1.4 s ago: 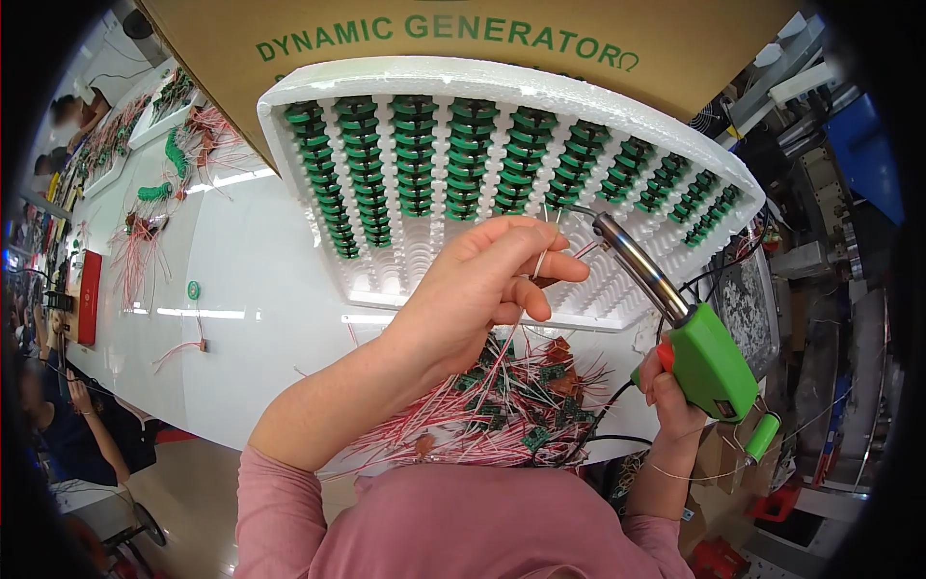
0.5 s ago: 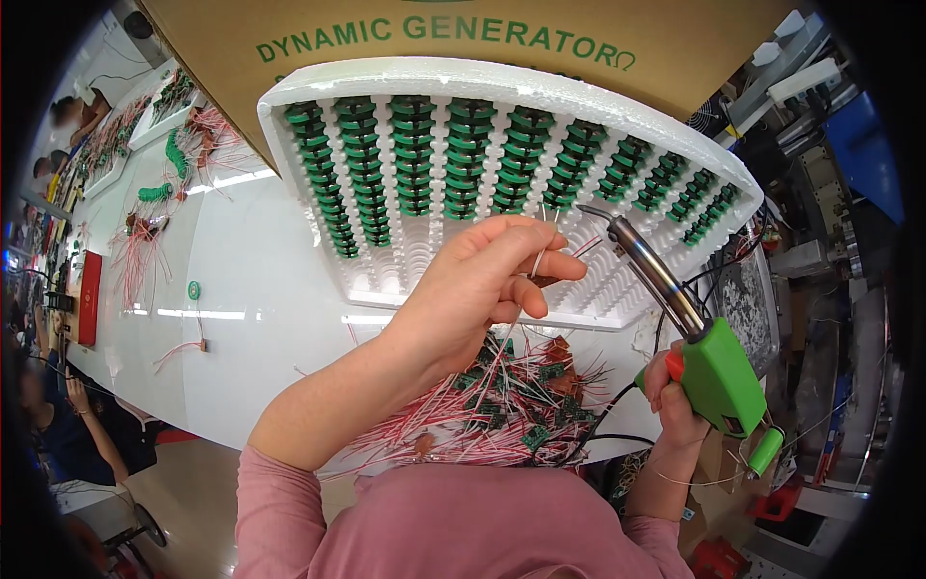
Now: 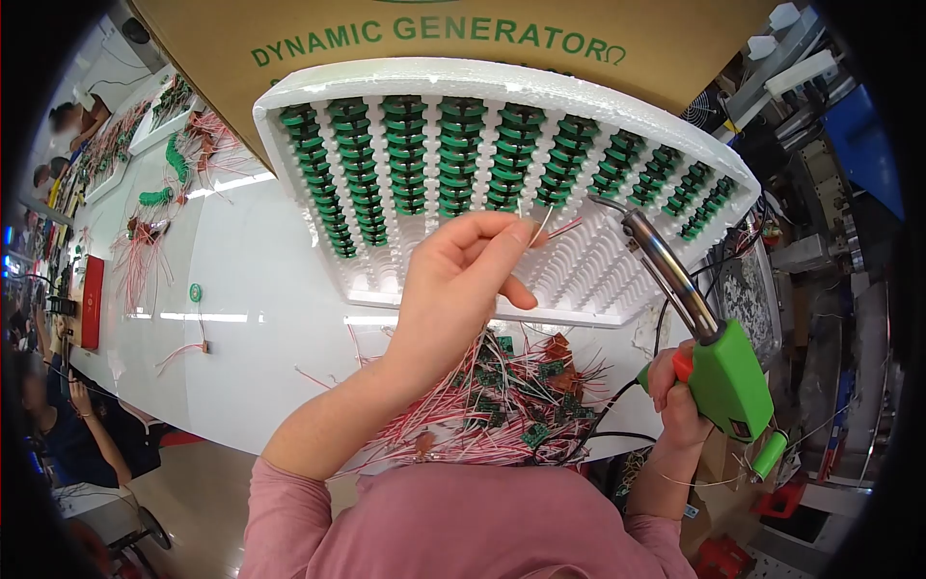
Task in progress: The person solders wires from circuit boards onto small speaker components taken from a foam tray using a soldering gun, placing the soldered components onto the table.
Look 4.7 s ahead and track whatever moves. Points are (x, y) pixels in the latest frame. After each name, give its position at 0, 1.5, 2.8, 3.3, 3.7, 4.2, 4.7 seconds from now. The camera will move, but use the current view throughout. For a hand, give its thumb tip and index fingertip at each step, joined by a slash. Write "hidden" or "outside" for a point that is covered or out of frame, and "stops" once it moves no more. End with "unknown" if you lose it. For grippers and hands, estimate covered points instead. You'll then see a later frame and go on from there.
green soldering gun: (725, 368) (698, 345) (695, 347) (708, 354) (697, 349) stops
small circuit board with red and white wires: (524, 249) (531, 277) stops
right hand: (673, 384)/(678, 334) (640, 360)/(654, 339) stops

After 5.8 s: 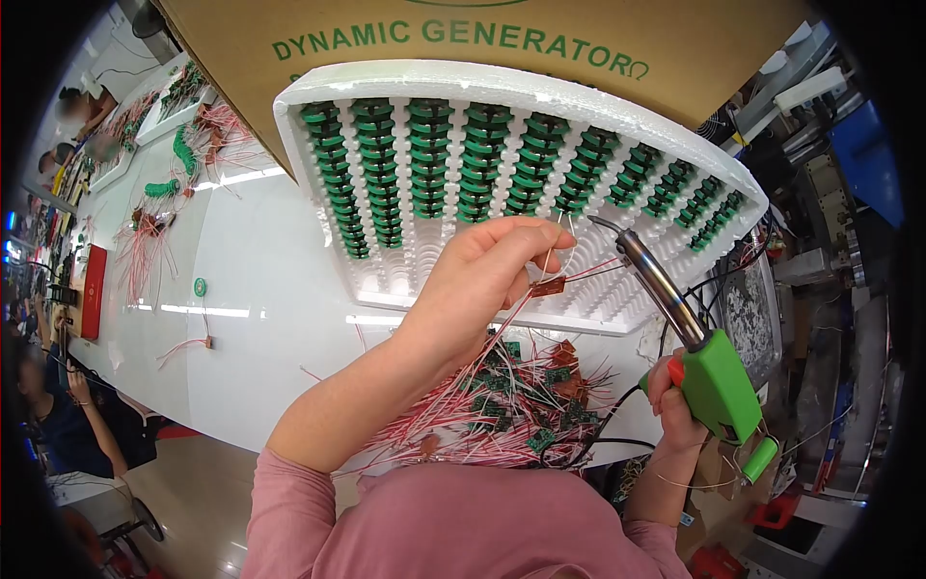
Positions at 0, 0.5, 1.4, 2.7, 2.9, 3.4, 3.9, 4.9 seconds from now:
green soldering gun: (716, 375) (727, 377) (726, 381) (738, 412) stops
small circuit board with red and white wires: (547, 287) (551, 285) (553, 300) (185, 347) (187, 347) (192, 347) (196, 347) hidden
small round green speaker: (567, 207) (570, 211) (570, 239) (173, 298) (184, 283) (207, 291) (210, 283) (194, 273)
left hand: (551, 233)/(566, 242) (560, 248)/(562, 243) (557, 271)/(558, 265) (177, 307)/(185, 305) (189, 294)/(193, 294) (200, 307)/(200, 309) (197, 308)/(193, 301) (192, 281)/(187, 271)
right hand: (657, 378)/(664, 353) (675, 390)/(680, 341) (683, 397)/(684, 351) (691, 419)/(691, 366) (692, 426)/(692, 370) (693, 417)/(690, 365) (692, 427)/(693, 375) (701, 416)/(701, 372)

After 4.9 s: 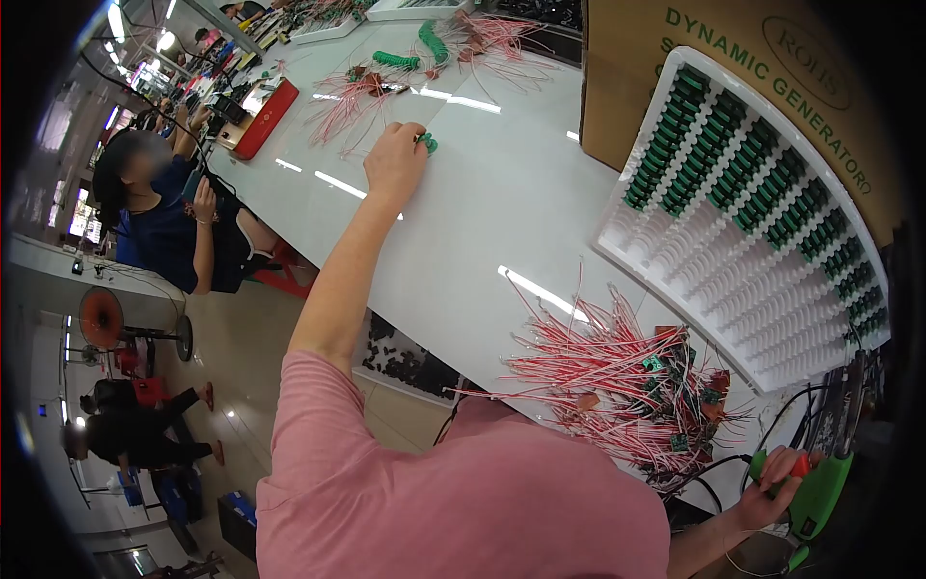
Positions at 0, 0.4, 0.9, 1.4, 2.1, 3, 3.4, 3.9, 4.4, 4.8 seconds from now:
green soldering gun: (822, 489) (822, 484) (819, 495) (815, 507) (774, 558) hidden hidden hidden (768, 540) (782, 512)
small round green speaker: (425, 139) (426, 146) (427, 152) (422, 160) (438, 168) stops
small circuit board with red and white wires: hidden hidden hidden hidden hidden hidden (693, 487) (731, 433) (740, 397) (748, 476)
left hand: (422, 144)/(419, 133) (427, 155)/(417, 144) (422, 162)/(423, 145) (423, 167)/(413, 147) (686, 355)/(689, 343) (654, 443)/(679, 435) (686, 479)/(710, 477) (727, 432)/(734, 427) (740, 371)/(747, 368) (744, 460)/(752, 449)
right hand: (798, 477)/(812, 441) (798, 472)/(811, 438) (799, 477)/(789, 471) (791, 493)/(806, 459) (746, 558)/(779, 517) unknown

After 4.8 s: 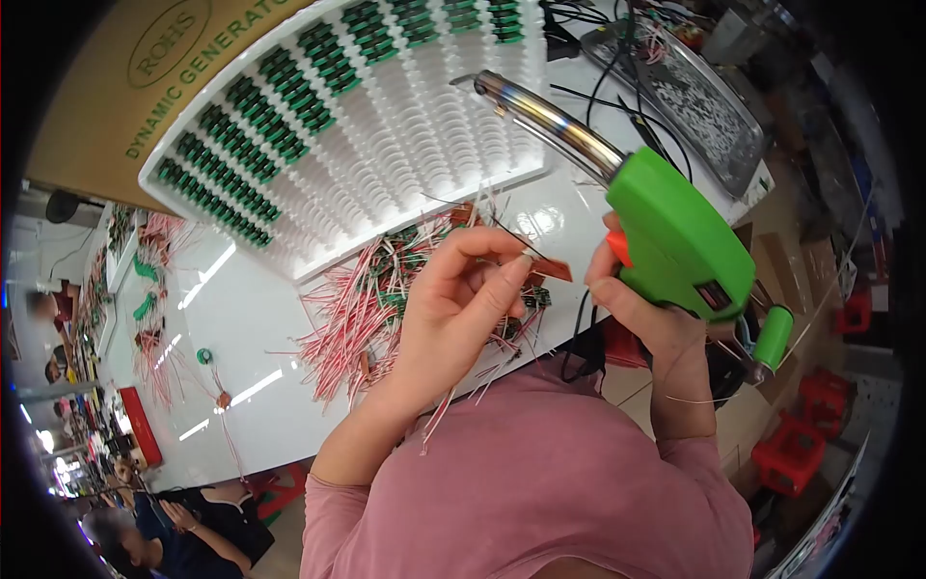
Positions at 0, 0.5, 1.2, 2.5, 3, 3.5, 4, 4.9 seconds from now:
green soldering gun: (668, 224) (659, 189) (654, 192) (638, 191) (631, 196) (635, 199) (656, 201) (604, 124)
small circuit board with red and white wires: (550, 269) (579, 266) (579, 268) (521, 325) (525, 326) (530, 328) (521, 330) (344, 187)
left hand: (515, 271)/(513, 250) (546, 266)/(548, 243) (550, 291)/(550, 265) (527, 285)/(527, 271) (530, 284)/(534, 274) (535, 283)/(540, 277) (512, 285)/(514, 275) (296, 169)/(310, 173)
right hand: (597, 284)/(596, 214) (602, 254)/(598, 213) (587, 278)/(590, 206) (558, 266)/(564, 191) (551, 267)/(549, 198) (554, 268)/(552, 202) (568, 263)/(573, 211) (551, 194)/(532, 153)

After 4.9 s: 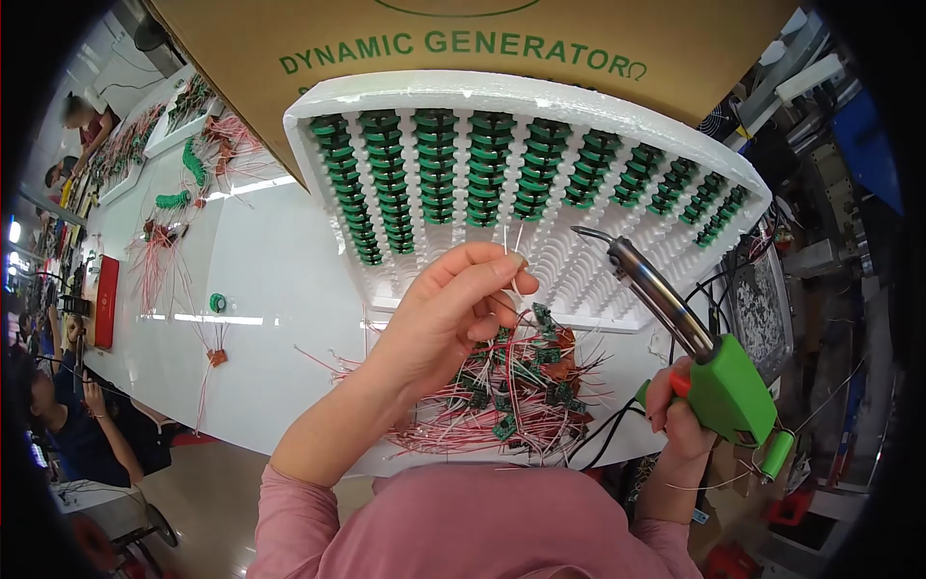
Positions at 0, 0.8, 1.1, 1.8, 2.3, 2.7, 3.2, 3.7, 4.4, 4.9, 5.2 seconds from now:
green soldering gun: (729, 381) (693, 353) (691, 352) (687, 349) (688, 353) (689, 352) (689, 350) (688, 349) (681, 359) (665, 368) (666, 368)
left hand: (503, 260)/(509, 269) (511, 244)/(522, 254) stops
right hand: (669, 403)/(673, 362) (639, 374)/(640, 332) (639, 371)/(643, 330) (630, 368)/(634, 330) (626, 367)/(639, 356) (628, 365)/(642, 356) (622, 376)/(644, 346) (628, 369)/(641, 332) (626, 373)/(644, 340) (620, 364)/(642, 342) (627, 363)/(643, 343)

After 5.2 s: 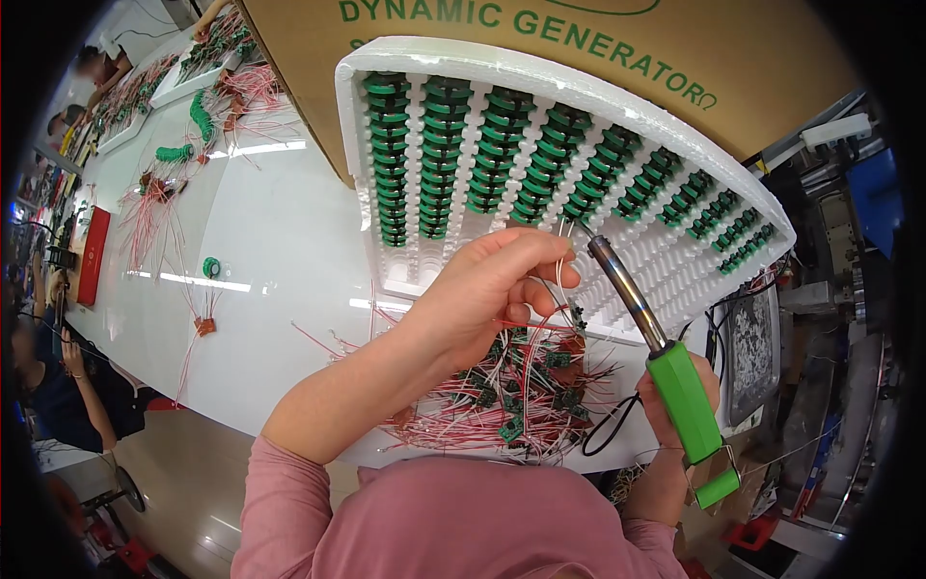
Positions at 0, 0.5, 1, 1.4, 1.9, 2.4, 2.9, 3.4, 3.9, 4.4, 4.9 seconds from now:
green soldering gun: (680, 386) (700, 378) (707, 380) (706, 381) (705, 390) (702, 396) (700, 395) (699, 395) (711, 382) (709, 373) (706, 369)
small circuit board with red and white wires: (576, 314) (575, 315) (575, 314) (574, 315) (568, 301) (550, 275) (564, 290) (571, 292) (579, 312) stops
left hand: (558, 241)/(562, 260) (556, 241)/(561, 260) (557, 241)/(561, 259) (557, 244)/(562, 262) (561, 253)/(564, 247) (540, 249)/(542, 229) (559, 269)/(564, 248) (566, 269)/(571, 248) (561, 248)/(577, 251) (556, 244)/(575, 250) (553, 242)/(573, 248)
right hand: (645, 377)/(661, 359) (644, 378)/(663, 350) (657, 380)/(667, 365) (641, 384)/(661, 366) (637, 393)/(660, 372) (636, 400)/(654, 376) (639, 394)/(664, 369) (639, 397)/(661, 371) (640, 390)/(661, 365) (640, 380)/(662, 357) (646, 380)/(661, 357)

